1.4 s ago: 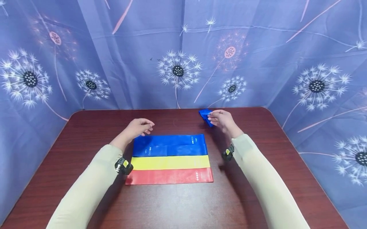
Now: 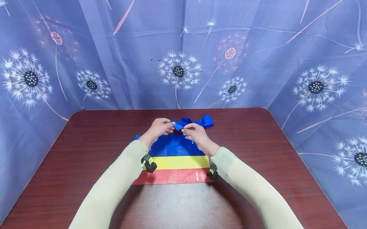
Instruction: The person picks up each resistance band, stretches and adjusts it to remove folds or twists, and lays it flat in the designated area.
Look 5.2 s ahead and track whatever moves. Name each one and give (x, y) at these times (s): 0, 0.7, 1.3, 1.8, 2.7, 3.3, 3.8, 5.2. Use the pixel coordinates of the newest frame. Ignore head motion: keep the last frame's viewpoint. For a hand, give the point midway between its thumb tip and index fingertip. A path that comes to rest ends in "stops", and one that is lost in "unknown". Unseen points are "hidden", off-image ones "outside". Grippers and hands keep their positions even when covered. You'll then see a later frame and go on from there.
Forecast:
blue resistance band: (191, 123) (181, 127) (180, 126) (179, 121) (173, 124) stops
left hand: (176, 124) (164, 126) (156, 124) (148, 123) (146, 122) (145, 119) (143, 123) (143, 122)
right hand: (185, 129) (202, 123) (209, 119) (215, 115) (206, 117) (203, 118) (205, 119) (206, 119)

